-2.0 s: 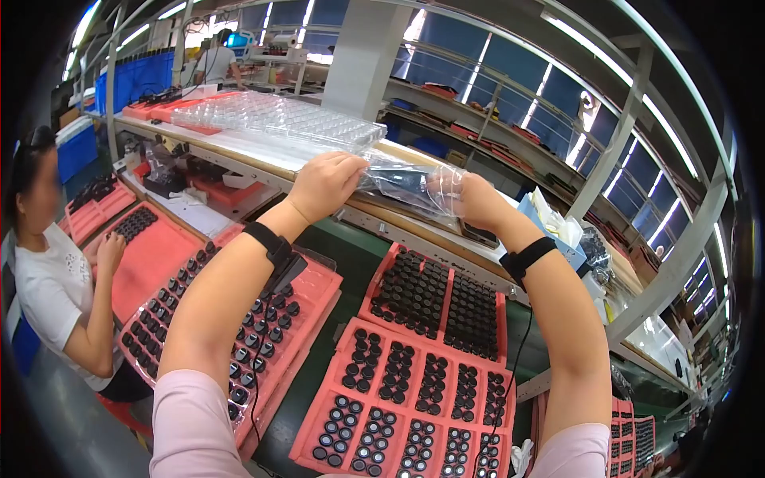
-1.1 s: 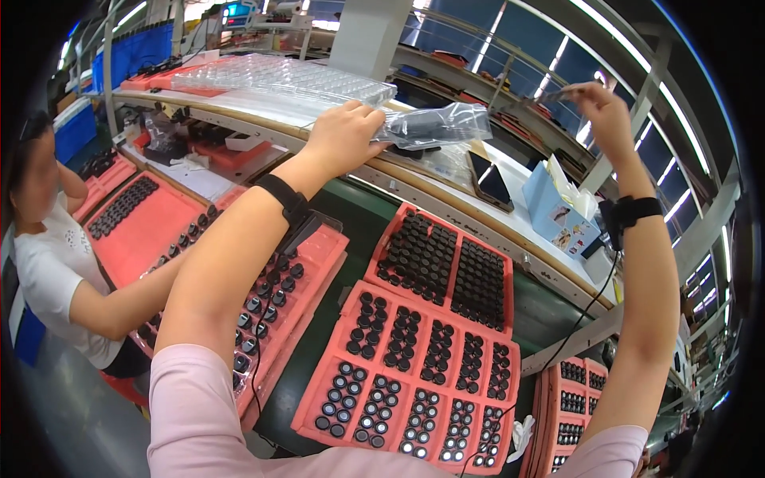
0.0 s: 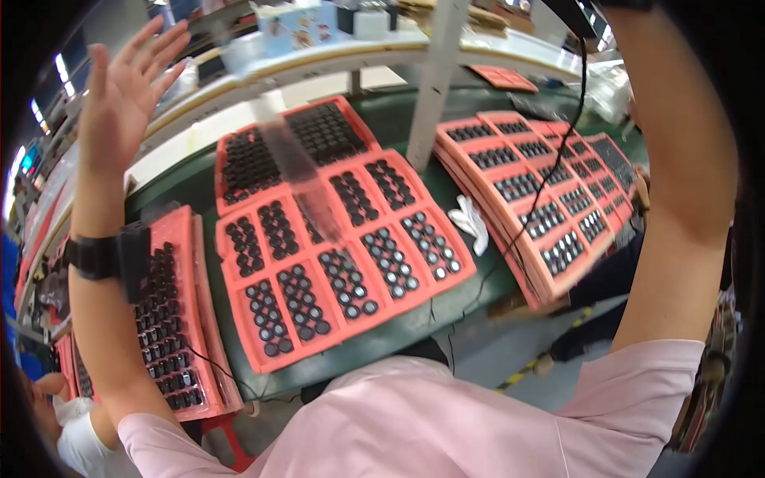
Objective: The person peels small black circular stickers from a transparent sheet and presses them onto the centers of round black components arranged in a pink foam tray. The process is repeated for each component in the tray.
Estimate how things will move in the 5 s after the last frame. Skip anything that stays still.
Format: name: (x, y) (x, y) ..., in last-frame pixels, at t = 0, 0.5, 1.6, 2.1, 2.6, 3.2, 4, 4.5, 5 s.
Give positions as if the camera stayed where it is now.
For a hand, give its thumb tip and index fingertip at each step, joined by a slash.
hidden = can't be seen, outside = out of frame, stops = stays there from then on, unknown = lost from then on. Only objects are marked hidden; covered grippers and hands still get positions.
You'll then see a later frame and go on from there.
transparent sheet of black round stickers: hidden (258, 339) (266, 363) (256, 456) (291, 422) (331, 399) (343, 379) (311, 448) (305, 444)
left hand: (115, 55)/(160, 26) (125, 176)/(204, 135) (207, 396)/(215, 376) outside/(215, 475) (277, 460)/(269, 457) (303, 441)/(292, 435) (301, 400)/(290, 382) outside/(267, 462) (320, 464)/(287, 450)

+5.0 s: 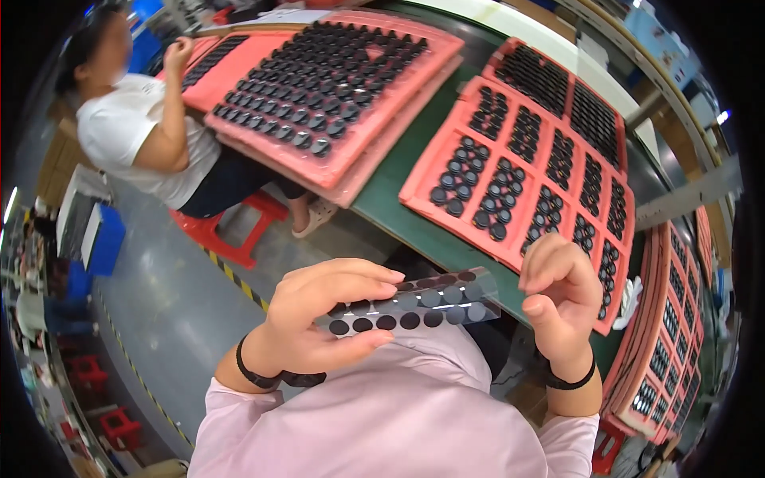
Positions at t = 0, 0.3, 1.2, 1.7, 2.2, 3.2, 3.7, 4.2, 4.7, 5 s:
transparent sheet of black round stickers: (412, 305) (468, 300) (484, 285) (494, 283) (496, 279) (497, 283) (463, 316) (473, 300) (467, 263) (475, 249)
left hand: (389, 340)/(386, 289) (458, 322)/(479, 276) (488, 302)/(499, 275) (486, 294)/(497, 279) (498, 327)/(520, 295) (478, 317)/(498, 288) (436, 341)/(457, 330) (443, 320)/(467, 307) (451, 260)/(450, 237) (460, 268)/(456, 238)
right hand: (494, 331)/(502, 297) (482, 328)/(499, 284) (500, 302)/(512, 280) (502, 300)/(512, 281) (513, 329)/(524, 309) (503, 314)/(510, 295) (495, 364)/(501, 354) (508, 344)/(525, 338) (495, 285)/(509, 273) (476, 255)/(485, 230)

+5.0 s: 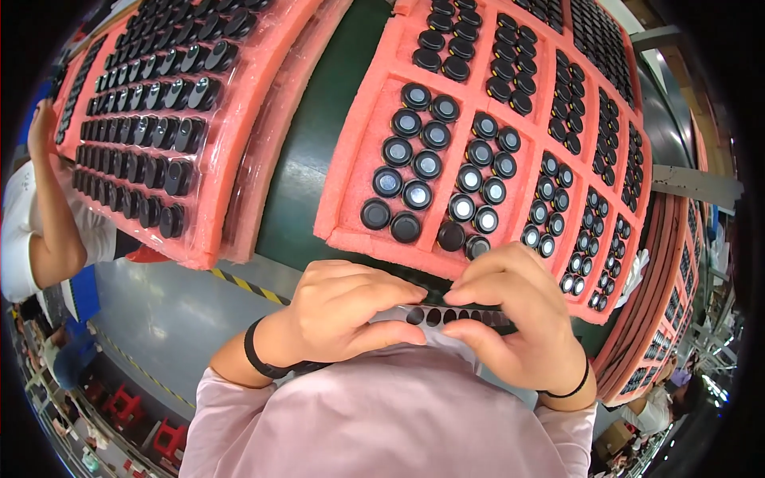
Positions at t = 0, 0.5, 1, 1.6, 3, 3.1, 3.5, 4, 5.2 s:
transparent sheet of black round stickers: (442, 317) (428, 317) (433, 315) (433, 313) (417, 288) (417, 289) (419, 289) stops
small black round sticker: hidden (408, 312) (404, 307) (407, 308) (394, 185) (391, 185) (391, 186) (391, 186) (386, 181)
left hand: (422, 342)/(413, 296) (420, 345)/(402, 301) (418, 337)/(397, 298) (417, 330)/(394, 295) (393, 277)/(376, 259) (394, 277)/(375, 259) (393, 277)/(375, 259) (394, 275)/(374, 258) (411, 283)/(394, 275)
right hand: (444, 324)/(458, 294) (421, 320)/(423, 303) (420, 316)/(421, 304) (422, 321)/(426, 302) (413, 186)/(418, 179) (411, 186)/(416, 179) (411, 186)/(418, 178) (412, 183)/(421, 176) (426, 284)/(437, 267)

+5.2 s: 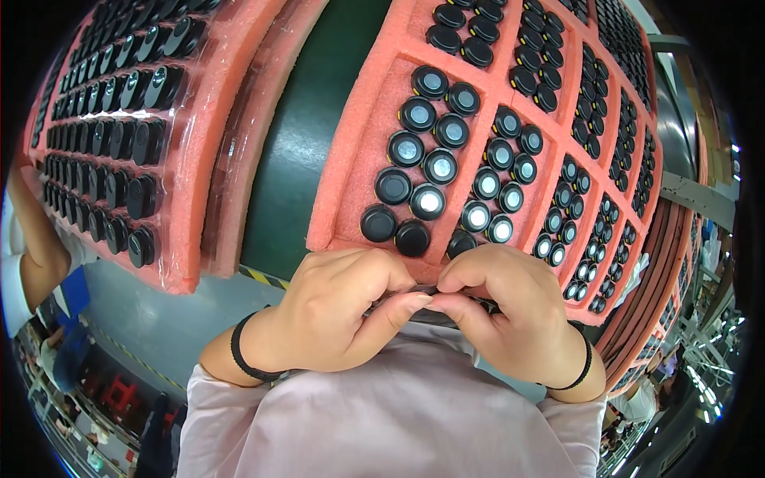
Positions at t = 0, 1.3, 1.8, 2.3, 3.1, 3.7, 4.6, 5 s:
transparent sheet of black round stickers: (433, 308) (428, 303) (430, 306) (426, 302) (441, 321) (437, 312) (452, 314) (468, 314)
small black round sticker: hidden (428, 281) (425, 283) (421, 281) (433, 203) stops
left hand: (418, 300)/(399, 292) (417, 285)/(390, 285) (417, 281)/(389, 286) (413, 276)/(383, 284) (410, 304)/(403, 282) (403, 288)/(394, 281) (421, 310)/(420, 293) (442, 302)/(444, 292)
right hand: (434, 300)/(449, 287) (436, 294)/(449, 265) (435, 294)/(448, 275) (429, 294)/(443, 271) (451, 205)/(459, 198) (443, 202)/(454, 195) (451, 334)/(462, 306) (460, 321)/(476, 299)

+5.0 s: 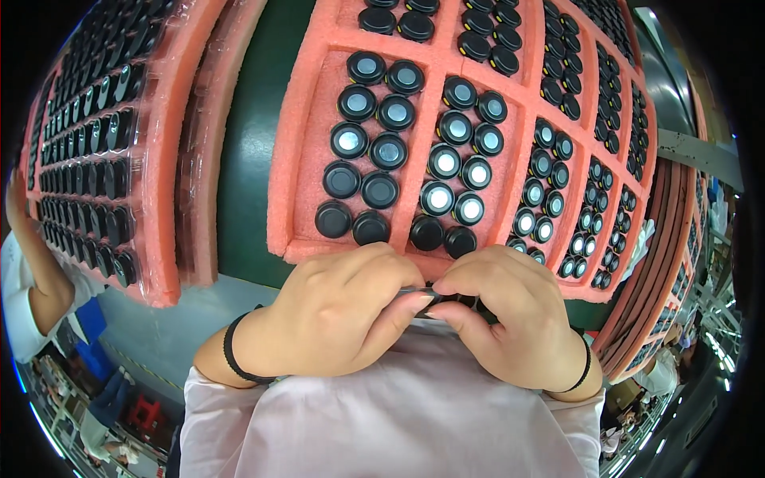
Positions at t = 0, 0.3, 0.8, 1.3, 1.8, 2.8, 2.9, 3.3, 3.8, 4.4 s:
transparent sheet of black round stickers: (440, 305) (443, 306) (441, 309) (438, 307) (431, 304) (447, 305) (447, 305) (447, 304) (457, 303) (462, 302)
small black round sticker: hidden (439, 294) (443, 289) (436, 287) (430, 285) (440, 198) stops
left hand: (411, 294)/(411, 284) (416, 284)/(415, 284) (420, 278)/(418, 280) (414, 276)/(411, 276) (411, 270)/(405, 270) (415, 284)/(409, 276) (414, 284)/(409, 275) (417, 282)/(408, 275) (419, 281)/(418, 270) (439, 278)/(441, 271)
right hand: (434, 313)/(445, 289) (434, 309)/(450, 289) (442, 296)/(462, 288) (433, 300)/(451, 285) (432, 296)/(450, 281) (456, 198)/(461, 189) (456, 198)/(461, 189) (454, 194)/(460, 186) (476, 256)/(486, 242) (472, 289)/(487, 284)

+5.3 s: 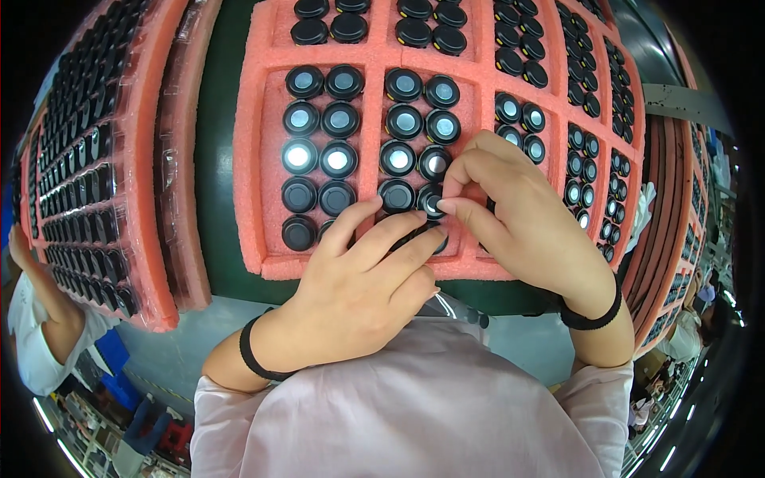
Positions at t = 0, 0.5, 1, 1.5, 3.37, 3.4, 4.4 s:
transparent sheet of black round stickers: (449, 308) (448, 304) (450, 304) (452, 301) (493, 304) (493, 303) (489, 319)
small black round sticker: hidden hidden hidden hidden (493, 286) (493, 286) (488, 238)
left hand: (414, 286)/(414, 280) (411, 281)/(409, 277) (417, 282)/(412, 273) (419, 289)/(424, 279) (460, 295)/(477, 282) (460, 295)/(477, 282) (448, 304)/(440, 303)
right hand: (455, 204)/(463, 192) (448, 199)/(455, 190) (450, 195)/(460, 186) (470, 310)/(474, 291) (492, 295)/(513, 285) (491, 294)/(513, 285) (501, 240)/(510, 235)

